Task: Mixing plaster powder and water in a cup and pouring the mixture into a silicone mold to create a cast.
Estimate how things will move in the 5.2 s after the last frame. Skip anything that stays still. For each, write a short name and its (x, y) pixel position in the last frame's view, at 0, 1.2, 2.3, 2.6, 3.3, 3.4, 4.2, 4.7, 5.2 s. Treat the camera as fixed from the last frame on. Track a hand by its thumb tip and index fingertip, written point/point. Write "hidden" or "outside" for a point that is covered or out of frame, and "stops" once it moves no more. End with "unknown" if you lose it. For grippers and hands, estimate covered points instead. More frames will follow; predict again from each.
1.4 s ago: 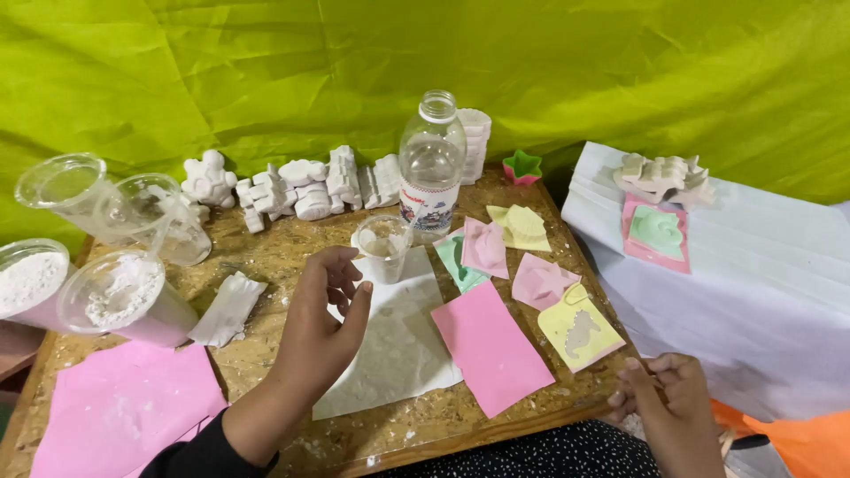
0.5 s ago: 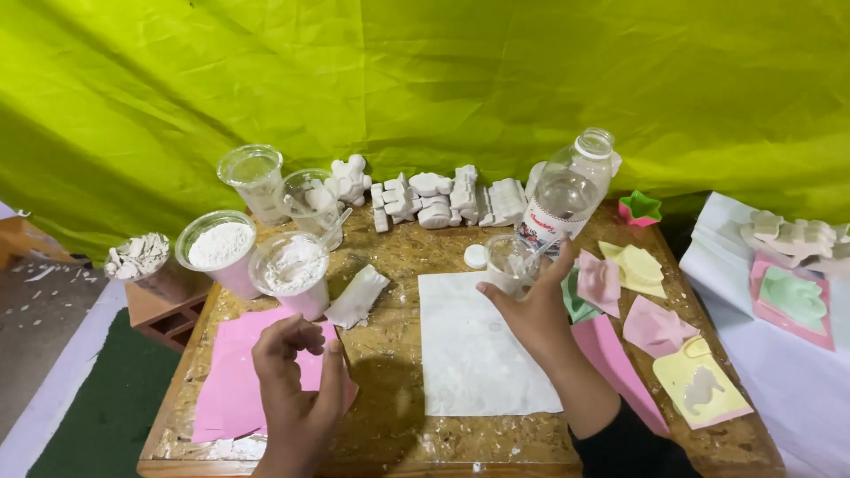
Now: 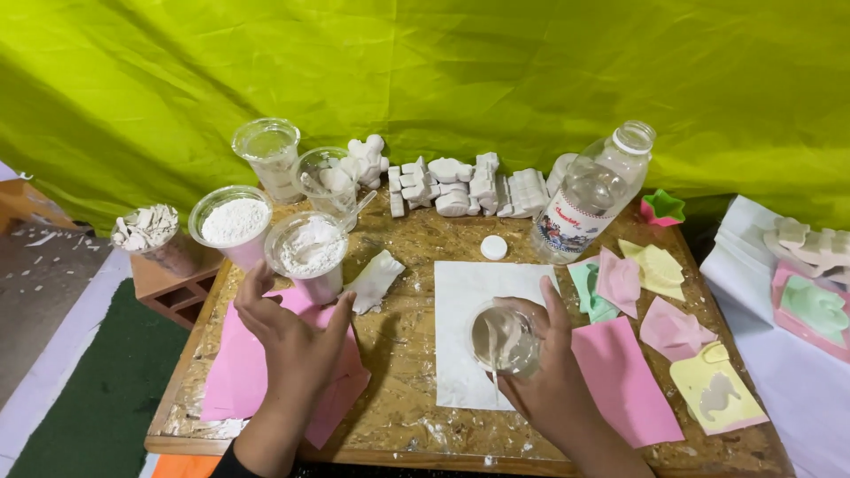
plastic cup partly filled with plaster powder: (311, 258) (320, 263) (429, 279) (432, 280) (437, 285) (433, 283) (426, 276) (441, 287) (449, 294)
long clear plastic spoon: (356, 212) (370, 218) (476, 261) (477, 264) (500, 262) (507, 264) (511, 311) (510, 270) (483, 283)
left hand: (349, 300)/(265, 268) (362, 274)/(304, 228) (456, 299)/(413, 247) (461, 301)/(418, 244) (458, 311)/(416, 251) (459, 311)/(417, 250) (449, 303)/(407, 245) (463, 319)/(433, 248) (466, 324)/(440, 252)
right hand: (483, 374)/(546, 281) (546, 298)/(544, 249) (500, 253)/(489, 245) (505, 251)/(494, 247) (556, 229)/(552, 223) (563, 229)/(560, 223) (518, 306)/(496, 289) (567, 269)/(560, 264) (506, 272)/(497, 268)

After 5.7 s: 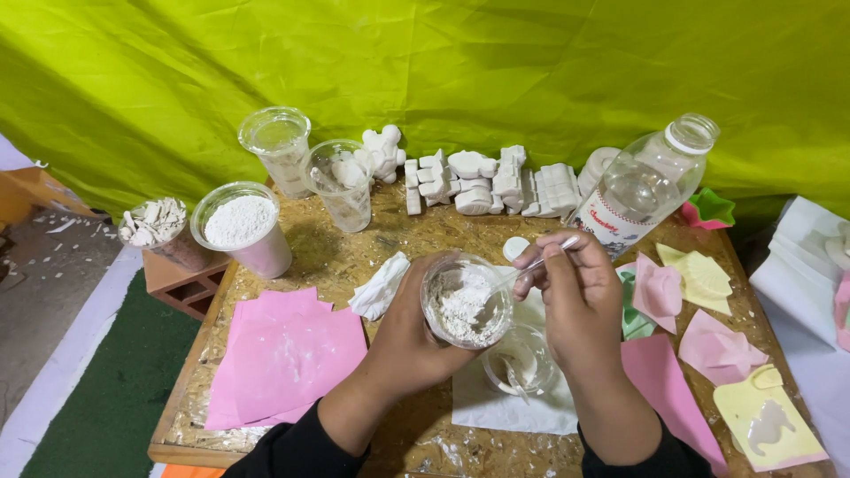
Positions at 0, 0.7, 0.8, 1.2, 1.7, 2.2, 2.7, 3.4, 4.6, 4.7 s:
plastic cup partly filled with plaster powder: (466, 303) (469, 304) (470, 305) (470, 305) (452, 290) (453, 290) (459, 298) (338, 249) (325, 233) (326, 234)
long clear plastic spoon: (515, 275) (516, 276) (518, 276) (534, 278) (566, 293) (533, 326) (543, 289) (379, 187) (357, 189) (357, 190)
left hand: (489, 338)/(460, 255) (493, 344)/(465, 258) (492, 343)/(464, 258) (493, 344)/(463, 260) (484, 323)/(440, 246) (480, 323)/(438, 246) (487, 335)/(451, 251) (386, 257)/(310, 213) (375, 236)/(285, 206) (380, 249)/(282, 208)
right hand: (550, 248)/(538, 250) (570, 237)/(560, 237) (574, 237)/(562, 235) (594, 238)/(583, 232) (617, 233)/(608, 224) (548, 311)/(532, 298) (632, 275)/(621, 264) (653, 206)/(718, 193) (587, 224)/(680, 183) (586, 227)/(679, 182)

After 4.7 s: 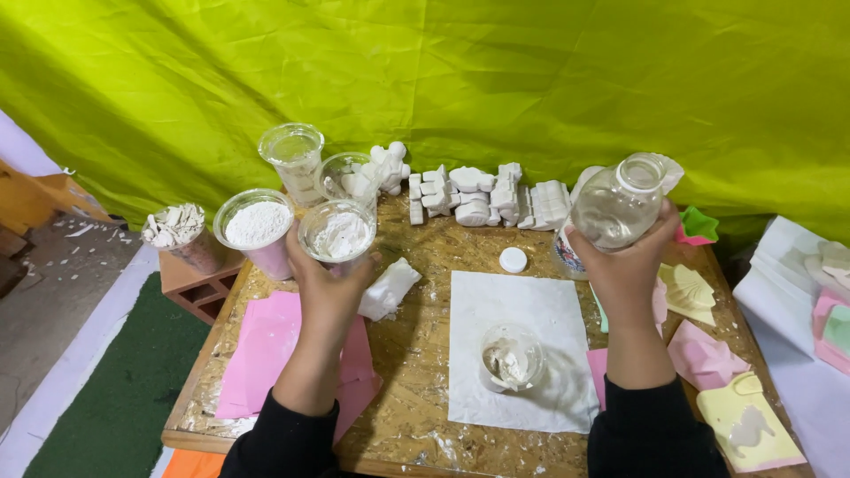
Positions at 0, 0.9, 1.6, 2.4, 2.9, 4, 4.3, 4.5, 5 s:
small clear mixing cup: (511, 358) (511, 360) (511, 307) (501, 305) (500, 306) (499, 307) (500, 308) (507, 314) (532, 340)
clear plastic water bottle: (618, 210) (603, 233) (585, 244) (591, 240) (592, 239) (586, 242) (579, 243) (578, 239) (614, 210)
small plastic stirring spoon: (506, 374) (509, 380) (517, 329) (501, 335) (504, 333) (502, 334) (502, 336) (509, 342) (528, 378)
left hand: (386, 254)/(298, 215) (545, 387)/(522, 342) (546, 338)/(523, 281) (530, 333)/(503, 269) (530, 332)/(505, 270) (530, 332)/(506, 273) (534, 335)/(512, 279) (538, 340)/(519, 281) (555, 374)/(548, 303)
right hand: (575, 239)/(658, 199) (558, 249)/(632, 207) (540, 261)/(621, 227) (554, 253)/(603, 237) (549, 263)/(601, 238) (553, 259)/(594, 237) (542, 274)/(593, 227) (541, 257)/(611, 211) (566, 224)/(652, 188)

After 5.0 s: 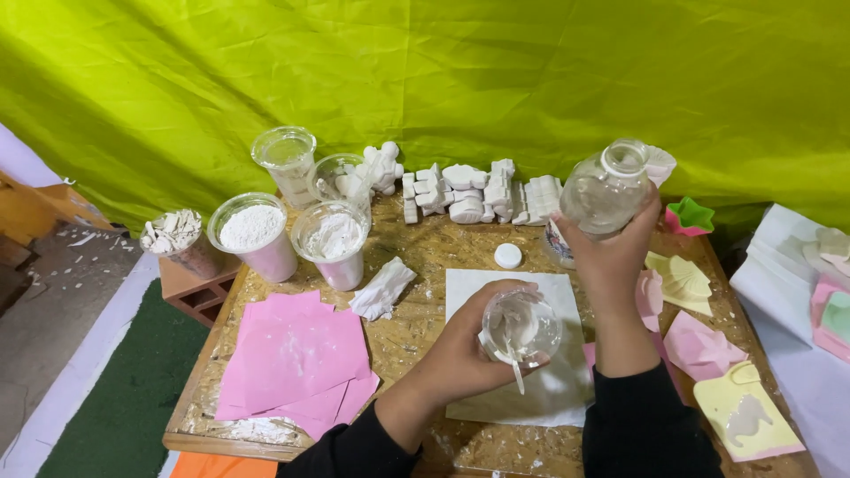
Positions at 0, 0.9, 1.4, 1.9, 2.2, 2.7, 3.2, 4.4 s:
small clear mixing cup: (519, 329) (494, 270) (498, 287) (494, 289) (492, 289) (487, 290) (499, 290) (491, 289)
small plastic stirring spoon: (515, 366) (502, 296) (517, 287) (516, 287) (509, 290) (497, 301) (529, 292) (502, 292)
left hand: (543, 362)/(535, 293) (522, 294)/(503, 244) (525, 305)/(507, 257) (524, 306)/(505, 258) (520, 303)/(503, 259) (521, 305)/(507, 263) (528, 312)/(509, 260) (518, 294)/(504, 263)
right hand: (555, 215)/(639, 176) (500, 319)/(499, 291) (522, 286)/(517, 278) (514, 293)/(509, 290) (503, 300)/(501, 289) (503, 301)/(490, 298) (524, 298)/(525, 298) (518, 296)/(501, 294)

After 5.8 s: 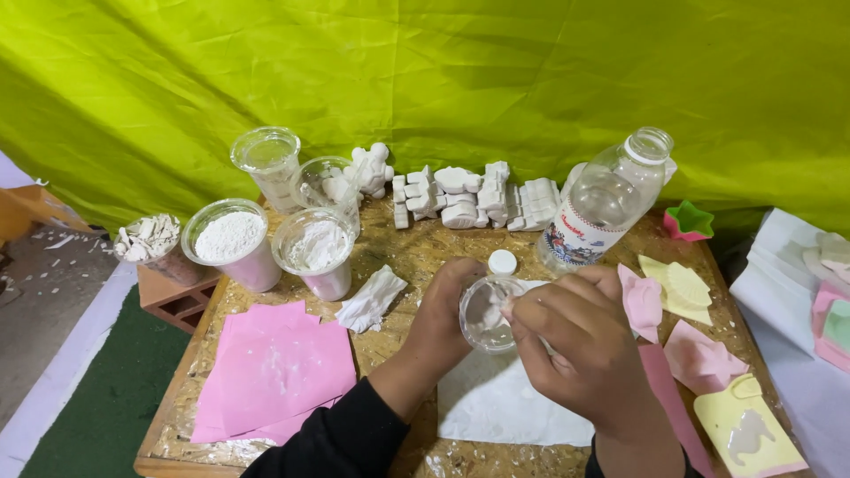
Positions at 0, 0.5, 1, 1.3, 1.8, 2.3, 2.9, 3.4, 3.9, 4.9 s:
small plastic stirring spoon: (499, 309) (489, 310) (504, 330) (497, 323) (507, 314) (497, 315) (515, 302) (497, 313) (507, 317) (499, 310)
left hand: (504, 312)/(485, 271) (511, 314)/(492, 275) (511, 320)/(497, 270) (512, 318)/(497, 279) (520, 321)/(501, 281) (516, 319)/(503, 285) (522, 318)/(509, 289) (510, 309)/(500, 279) (518, 316)/(506, 288) (510, 310)/(505, 280)
right hand: (514, 309)/(512, 314) (509, 312)/(512, 323) (507, 318)/(501, 330) (526, 303)/(503, 311) (520, 306)/(523, 313) (517, 307)/(498, 313) (506, 311)/(507, 301) (500, 305)/(501, 312) (521, 310)/(508, 322) (537, 302)/(502, 307)

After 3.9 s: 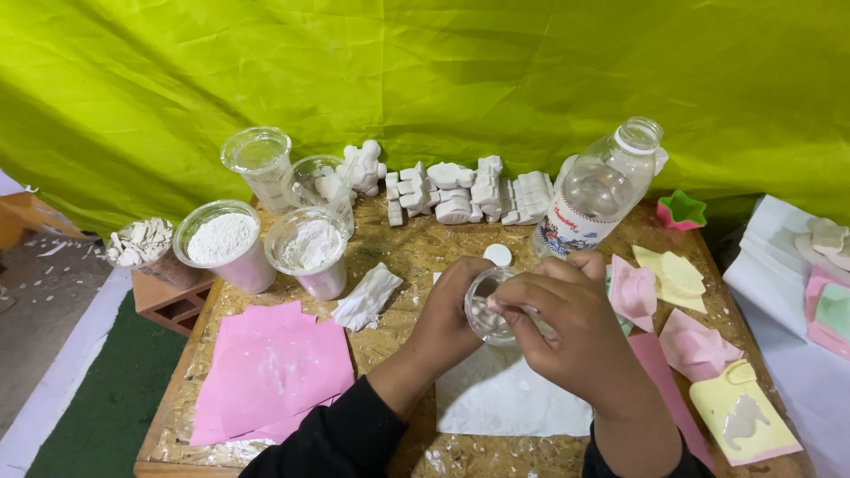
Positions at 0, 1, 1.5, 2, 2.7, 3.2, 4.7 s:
small plastic stirring spoon: (501, 309) (493, 303) (502, 315) (497, 306) (498, 298) (509, 294) (495, 300)
right hand: (515, 302)/(503, 314) (531, 294)/(496, 300) (529, 289)/(499, 301) (506, 302)/(506, 308) (511, 286)/(499, 300) (502, 302)/(504, 296) (515, 291)/(508, 297)

